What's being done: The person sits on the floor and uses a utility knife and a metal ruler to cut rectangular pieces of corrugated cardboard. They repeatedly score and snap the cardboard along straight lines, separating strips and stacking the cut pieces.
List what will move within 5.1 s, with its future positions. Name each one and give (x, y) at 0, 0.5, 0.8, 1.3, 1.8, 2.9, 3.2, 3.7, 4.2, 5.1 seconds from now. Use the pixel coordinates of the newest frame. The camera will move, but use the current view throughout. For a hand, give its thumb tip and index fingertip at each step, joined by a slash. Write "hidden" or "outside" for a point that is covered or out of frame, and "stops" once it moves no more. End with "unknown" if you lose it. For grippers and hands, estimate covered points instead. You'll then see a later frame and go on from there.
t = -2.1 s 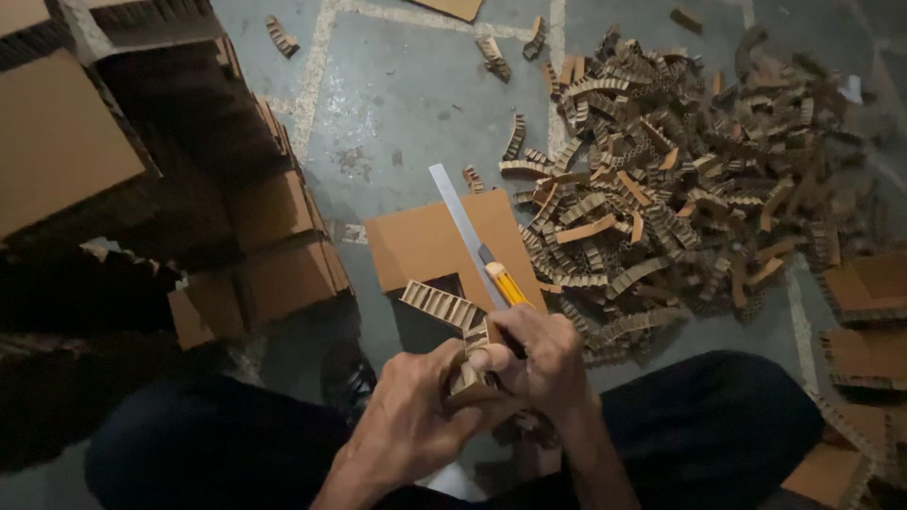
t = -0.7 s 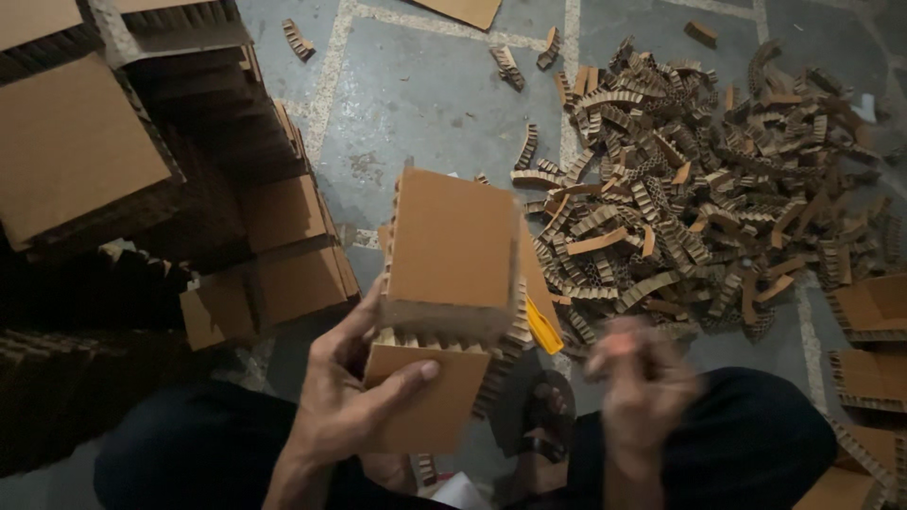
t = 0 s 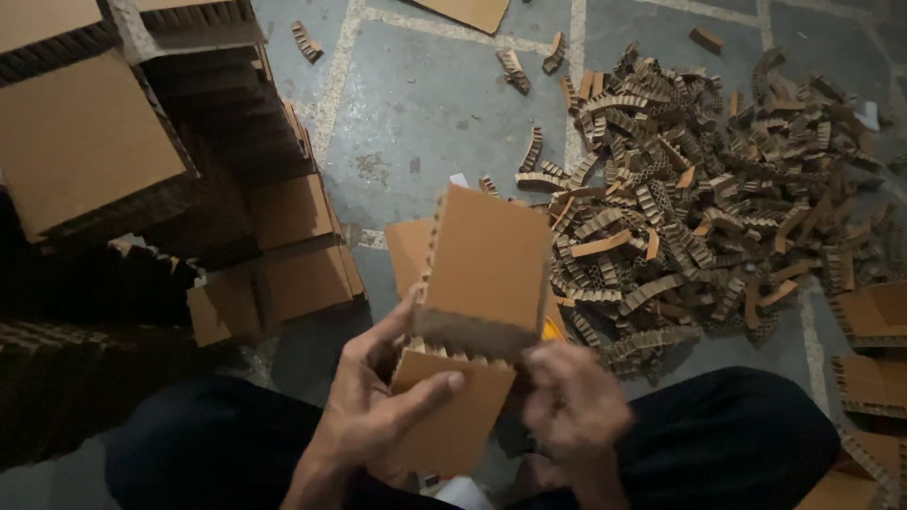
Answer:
yellow utility knife: (550, 330) (550, 330) (550, 330) (550, 330) (550, 330) (520, 305) (522, 300) (485, 255) (466, 223) (484, 317)
folded honeycomb cardboard piece: (465, 326) (447, 340) (398, 348) (327, 299) (289, 278) (275, 274) (278, 274) (279, 263) stops
flat L-shaped cardboard sheet: (410, 248) (410, 248) (410, 248) (410, 248) (410, 248) (410, 248) (410, 248) (461, 242) (444, 222) (460, 231)
left hand: (456, 376)/(434, 288) (413, 402)/(393, 298) (339, 384)/(306, 338) (332, 347)/(308, 350) (364, 323)/(317, 355) (336, 307)/(310, 242) (362, 334)/(324, 254) (454, 291)/(432, 206) (447, 284)/(434, 206) (442, 290)/(433, 210)
right hand: (547, 364)/(544, 347) (517, 385)/(505, 308) (503, 343)/(511, 287) (370, 238)/(354, 197) (458, 277)/(465, 245) (515, 323)/(527, 290) (519, 312)/(529, 290) (486, 259)/(486, 246) (473, 234)/(470, 229) (492, 316)/(497, 329)

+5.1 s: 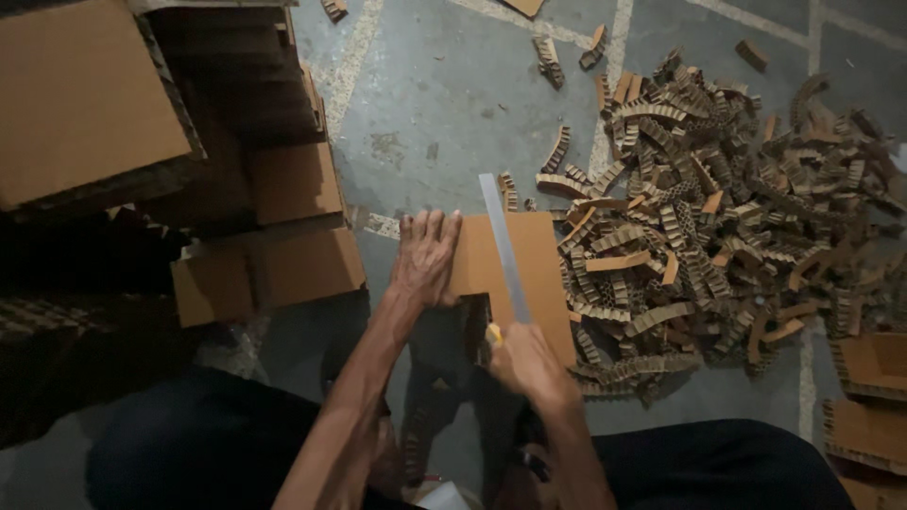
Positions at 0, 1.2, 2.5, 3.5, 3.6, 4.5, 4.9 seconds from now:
yellow utility knife: (495, 337) (520, 382) stops
metal ruler: (507, 262) (490, 283) stops
left hand: (447, 295)/(450, 210) (484, 317)/(480, 225) stops
right hand: (499, 332)/(501, 345) (505, 376)/(515, 354) stops

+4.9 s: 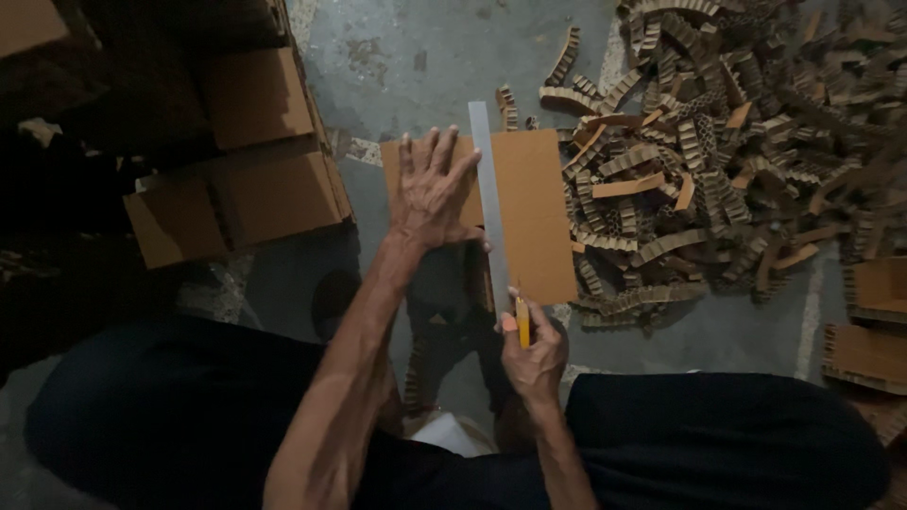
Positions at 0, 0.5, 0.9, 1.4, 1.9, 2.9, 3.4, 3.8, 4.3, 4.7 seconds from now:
yellow utility knife: (522, 322) (525, 319) (525, 320) (525, 318) (549, 319) (502, 152) (522, 275) (544, 342) (562, 335) (594, 331)
metal ruler: (492, 214) (494, 214) (493, 215) (496, 212) (495, 211) (491, 214) (495, 200) (492, 217) (518, 224) (533, 226)
left hand: (486, 253)/(477, 150) (487, 252)/(478, 149) (485, 251)/(478, 148) (493, 255)/(477, 146) (489, 258)/(478, 143) (485, 254)/(486, 150) (492, 249)/(479, 141) (488, 257)/(478, 143) (463, 253)/(457, 138) (457, 237)/(462, 137)
right hand: (504, 313)/(513, 289) (506, 312)/(515, 287) (505, 310)/(514, 286) (508, 310)/(516, 286) (521, 316)/(539, 296) (498, 169)/(508, 184) (522, 291)/(528, 289) (530, 347)/(539, 348) (540, 321)/(549, 326) (571, 320)/(577, 322)

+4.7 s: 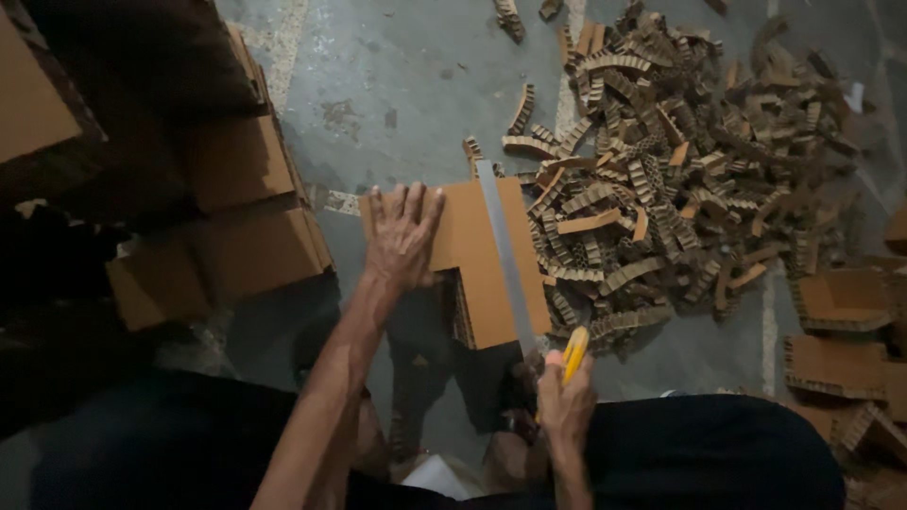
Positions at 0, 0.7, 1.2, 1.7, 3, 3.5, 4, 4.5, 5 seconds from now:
yellow utility knife: (572, 357) (473, 209) (472, 204) (472, 203) (497, 366) (548, 394) (548, 378) (520, 366) (484, 255)
metal ruler: (507, 264) (500, 245) (500, 245) (500, 245) (500, 245) (500, 245) (527, 265) (509, 263) (500, 261)
flat L-shaped cardboard sheet: (466, 237) (457, 234) (457, 235) (455, 235) (460, 237) (462, 240) (465, 238) (448, 245) (445, 245)
left hand: (437, 279)/(435, 188) (434, 277)/(433, 187) (435, 280)/(434, 187) (437, 277)/(433, 187) (431, 276)/(433, 189) (437, 279)/(434, 190) (443, 287)/(437, 185) (476, 353)/(404, 272) (462, 370)/(446, 274)
right hand: (551, 349)/(557, 350) (473, 222)/(478, 219) (474, 215)/(481, 217) (473, 221)/(483, 218) (494, 376)/(506, 368) (535, 391)/(542, 383) (534, 353)/(526, 360) (505, 340)/(498, 344) (475, 270)/(484, 249)

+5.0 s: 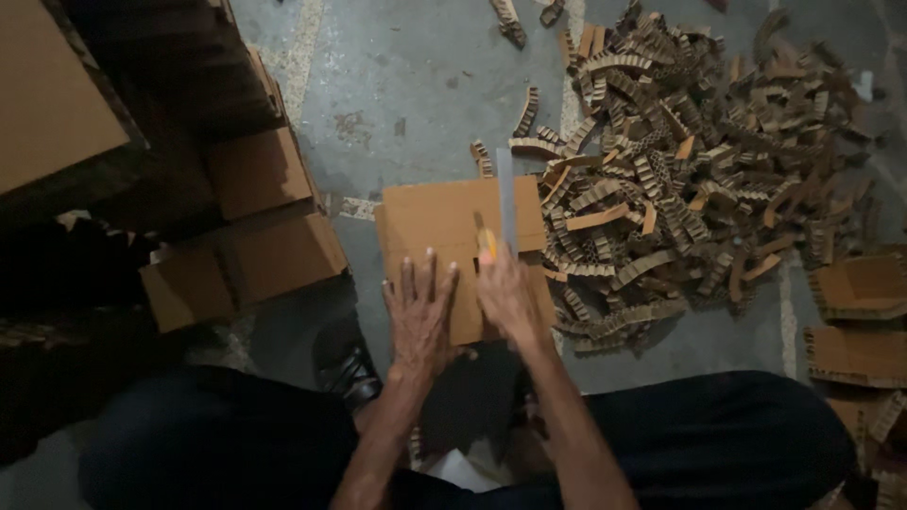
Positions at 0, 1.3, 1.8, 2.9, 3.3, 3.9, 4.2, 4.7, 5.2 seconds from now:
yellow utility knife: (489, 246) (472, 201) (496, 307) (500, 284) stops
metal ruler: (509, 227) (509, 227) (509, 227) (483, 244) stops
left hand: (469, 358)/(452, 264) (475, 357)/(454, 264) (467, 360)/(447, 270) (481, 270)/(445, 189) (479, 271)/(445, 193) (478, 271)/(445, 189) (479, 272)/(444, 189) (479, 272)/(445, 189) (481, 269)/(463, 193)
right hand: (480, 261)/(488, 241) (474, 226)/(483, 232) (497, 313)/(506, 311) (487, 288)/(498, 264) stops

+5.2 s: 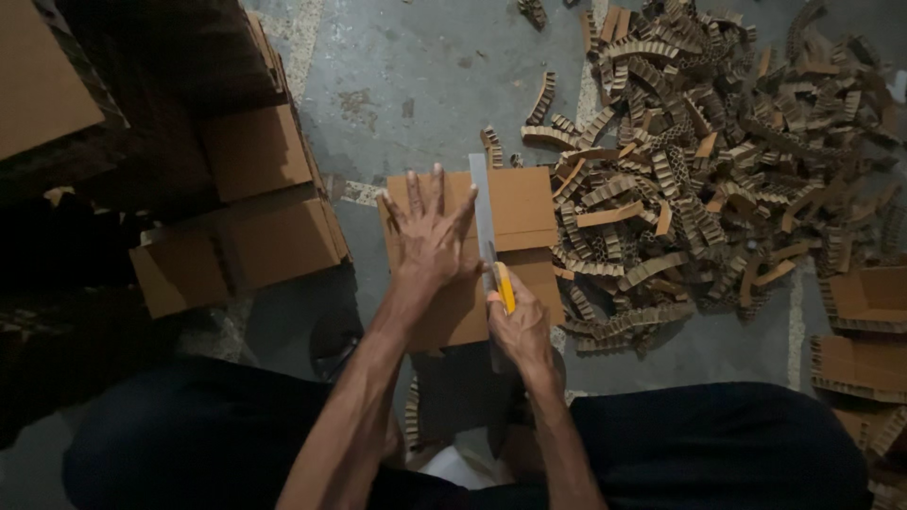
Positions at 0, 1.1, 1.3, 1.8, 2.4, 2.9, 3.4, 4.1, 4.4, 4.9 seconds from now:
yellow utility knife: (505, 288) (502, 201) (498, 195) (508, 261) (521, 297) (557, 334) (529, 324) (494, 201) (494, 191) (502, 227)
metal ruler: (489, 256) (491, 264) (490, 264) (490, 259) (496, 258) (563, 288) (536, 304) stops
left hand: (490, 269)/(474, 187) (480, 265)/(480, 187) (487, 262)/(484, 186) (486, 269)/(479, 182) (484, 265)/(476, 180) (452, 273)/(380, 245) (409, 284)/(398, 283) (479, 354)/(464, 256) (476, 355)/(463, 254) (485, 358)/(461, 252)
right hand: (493, 291)/(504, 262) (499, 215)/(509, 215) (492, 212)/(506, 210) (507, 277)/(517, 281) (499, 308)/(522, 299) (533, 342)/(549, 333) (514, 341)/(532, 320) (491, 210)/(500, 207) (495, 209)/(500, 208) (507, 249)/(516, 254)

